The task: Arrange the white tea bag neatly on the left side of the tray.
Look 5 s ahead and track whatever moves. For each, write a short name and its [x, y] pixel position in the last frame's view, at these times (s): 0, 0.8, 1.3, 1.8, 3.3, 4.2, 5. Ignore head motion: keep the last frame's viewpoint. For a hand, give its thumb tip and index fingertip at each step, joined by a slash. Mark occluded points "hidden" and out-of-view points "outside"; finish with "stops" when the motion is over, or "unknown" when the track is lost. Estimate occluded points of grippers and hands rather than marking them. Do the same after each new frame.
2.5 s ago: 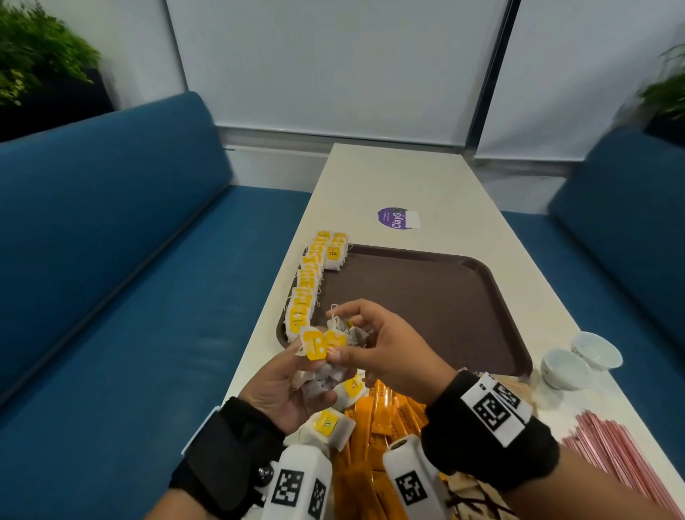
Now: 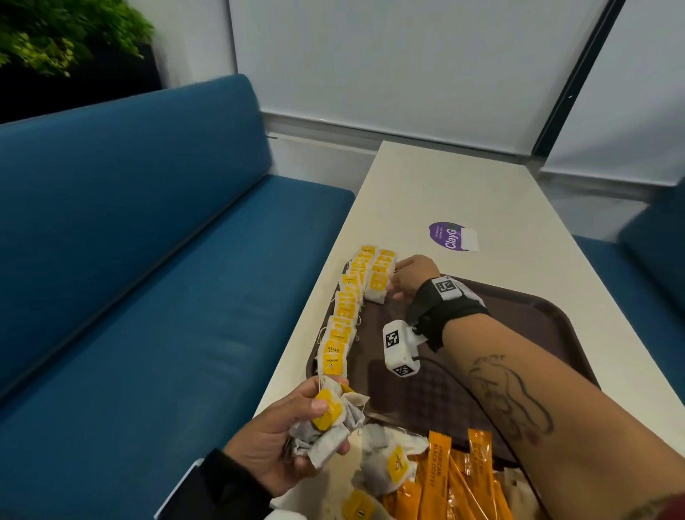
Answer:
bunch of white tea bags: [326, 422] [342, 455] [339, 464] [315, 431] [328, 412] [348, 446] [334, 425]
white tea bag with yellow tag: [377, 285] [380, 302] [380, 302] [380, 302] hidden hidden hidden
white tea bag with yellow tag: hidden [353, 410] [361, 404] [388, 350] [376, 292] [376, 301] [376, 301]
white tea bag with yellow tag: hidden hidden hidden [321, 414] [334, 397] [369, 398] [392, 304]
left hand: [332, 443]/[364, 389] [356, 454]/[374, 373] [349, 481]/[369, 398] [326, 443]/[344, 374] [341, 410]/[357, 357] [345, 390]/[368, 379] [324, 374]/[355, 390]
right hand: [398, 277]/[391, 266] [364, 423]/[359, 405] [363, 407]/[347, 379] [399, 347]/[395, 340] [393, 293]/[392, 279] [379, 390]/[387, 393] [389, 288]/[398, 291]

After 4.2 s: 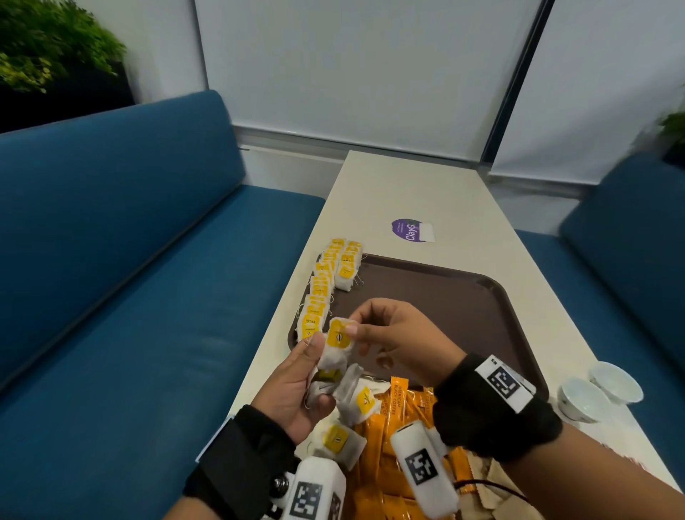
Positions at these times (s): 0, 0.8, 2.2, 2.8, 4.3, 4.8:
bunch of white tea bags: [324, 381] [312, 366] [333, 380] [333, 389] [309, 380] [297, 369]
white tea bag with yellow tag: [338, 340] [357, 278] [345, 283] [345, 283] [345, 283] hidden
white tea bag with yellow tag: hidden [327, 363] [348, 371] [341, 380] [370, 292] [344, 293]
left hand: [320, 333]/[339, 334] [303, 329]/[328, 338] [339, 348]/[348, 340] [348, 353]/[353, 352] [321, 357]/[326, 355] [307, 350]/[309, 351]
right hand: [344, 328]/[351, 329] [355, 266]/[361, 267] [347, 342]/[363, 350] [353, 373]/[357, 366] [370, 297]/[370, 292] [347, 282]/[353, 283]

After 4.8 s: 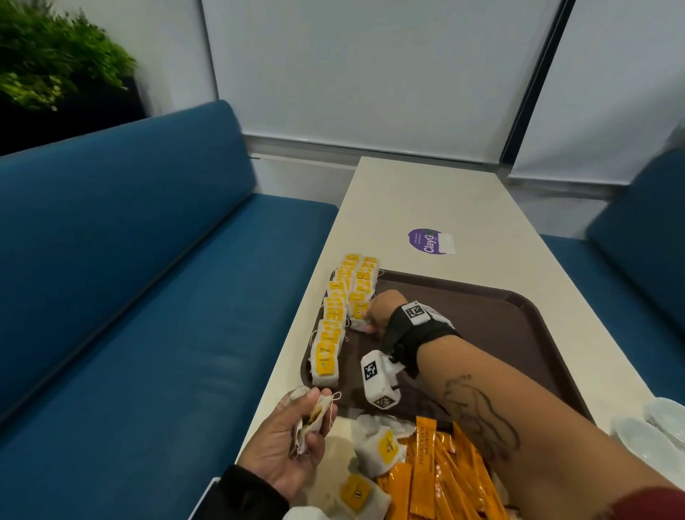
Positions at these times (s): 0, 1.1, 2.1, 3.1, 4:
bunch of white tea bags: [310, 416] [333, 424] [300, 413] [300, 410] [300, 405]
white tea bag with yellow tag: hidden [351, 418] [370, 312] hidden [355, 316]
left hand: [322, 393]/[323, 393] [354, 404]/[355, 378] [318, 391]/[326, 383] [315, 394]/[323, 385] [317, 388]/[326, 379]
right hand: [363, 304]/[369, 303] [342, 419]/[373, 423] [380, 314]/[379, 313] [332, 337]/[326, 332] [343, 335]/[349, 339]

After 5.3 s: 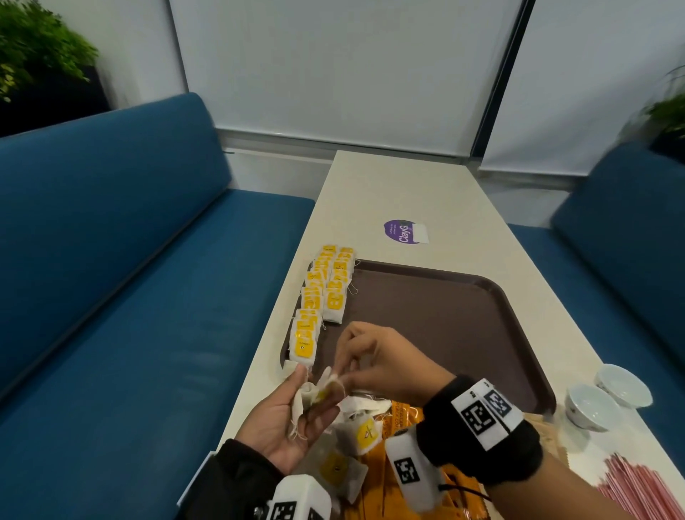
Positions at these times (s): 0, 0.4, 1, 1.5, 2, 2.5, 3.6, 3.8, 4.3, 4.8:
bunch of white tea bags: [305, 400] [286, 387] [289, 400] [311, 416] hidden hidden hidden hidden hidden hidden
white tea bag with yellow tag: [326, 392] [343, 303] [333, 312] [333, 317] [333, 317] [333, 317] [333, 317] hidden hidden hidden
white tea bag with yellow tag: hidden hidden [293, 370] [319, 382] [342, 394] [349, 405] [337, 355] [340, 318] [331, 317] [330, 318]
white tea bag with yellow tag: hidden hidden hidden hidden [315, 438] [315, 447] [310, 412] [310, 406] [298, 410] [304, 388]
left hand: [309, 360]/[330, 365] [294, 356]/[308, 363] [286, 353]/[313, 367] [315, 374]/[335, 382] [333, 393]/[346, 398] [347, 416]/[350, 399] [342, 382]/[336, 374] [321, 371]/[327, 363] [302, 396]/[303, 367] [302, 376]/[304, 354]
right hand: [335, 383]/[333, 380] [354, 307]/[352, 303] [337, 305]/[342, 315] [326, 377]/[325, 369] [352, 385]/[349, 383] [362, 389]/[341, 364] [333, 360]/[342, 365] [343, 320]/[348, 322] [334, 319]/[338, 323] [341, 313]/[342, 299]

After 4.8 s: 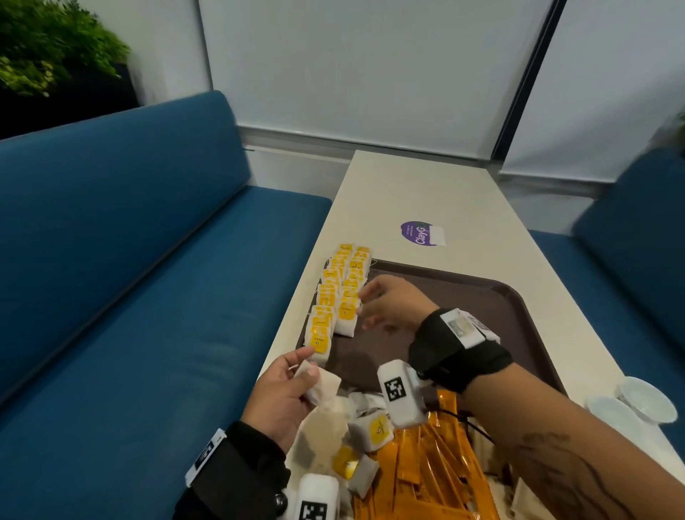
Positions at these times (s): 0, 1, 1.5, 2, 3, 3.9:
white tea bag with yellow tag: [319, 383] [363, 330] [344, 328] stops
white tea bag with yellow tag: [372, 430] [372, 430] [372, 430] [372, 430] [358, 442] hidden
white tea bag with yellow tag: [353, 466] [353, 466] [353, 466] [353, 466] [336, 489] hidden
left hand: [317, 370]/[321, 349] [331, 375]/[338, 372] [334, 395]/[336, 385] [341, 423]/[334, 393] outside/[362, 406] [339, 474]/[348, 426]
right hand: [358, 312]/[359, 297] [366, 318]/[370, 322] [348, 319]/[345, 315] [358, 323]/[361, 311] outside/[349, 500] [391, 518]/[357, 454]

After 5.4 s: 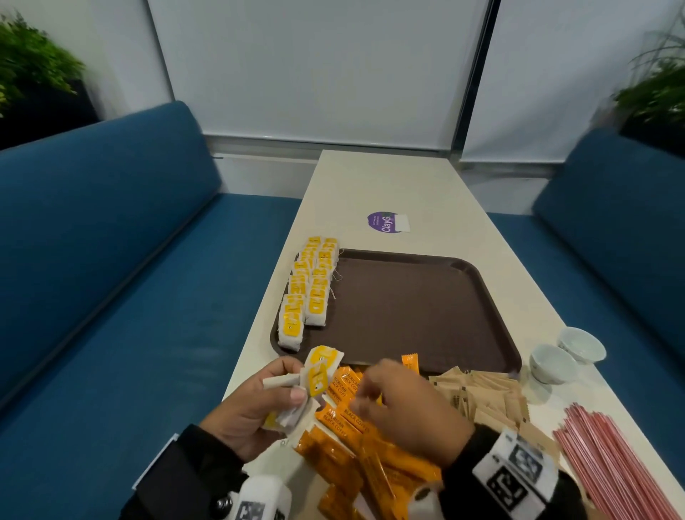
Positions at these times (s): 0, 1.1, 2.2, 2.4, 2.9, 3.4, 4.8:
white tea bag with yellow tag: [321, 367] [314, 316] [307, 319] hidden hidden hidden hidden
bunch of white tea bags: [291, 399] [274, 375] [280, 375] [272, 374] [268, 371] [283, 360] [261, 376]
white tea bag with yellow tag: hidden [288, 353] [319, 304] [316, 316] [314, 321] [307, 314] hidden
white tea bag with yellow tag: hidden hidden hidden hidden [279, 368] [289, 356] [313, 328]
left hand: [309, 412]/[306, 382] [285, 380]/[289, 360] [286, 346]/[294, 352] [280, 347]/[285, 352] [271, 356]/[282, 351] [269, 339]/[298, 338] [259, 354]/[276, 350]
right hand: [343, 395]/[348, 394] [314, 303]/[325, 293] [326, 295]/[330, 297] [320, 309]/[322, 312] [314, 315]/[322, 323] [300, 320]/[311, 330] [310, 325]/[317, 325]

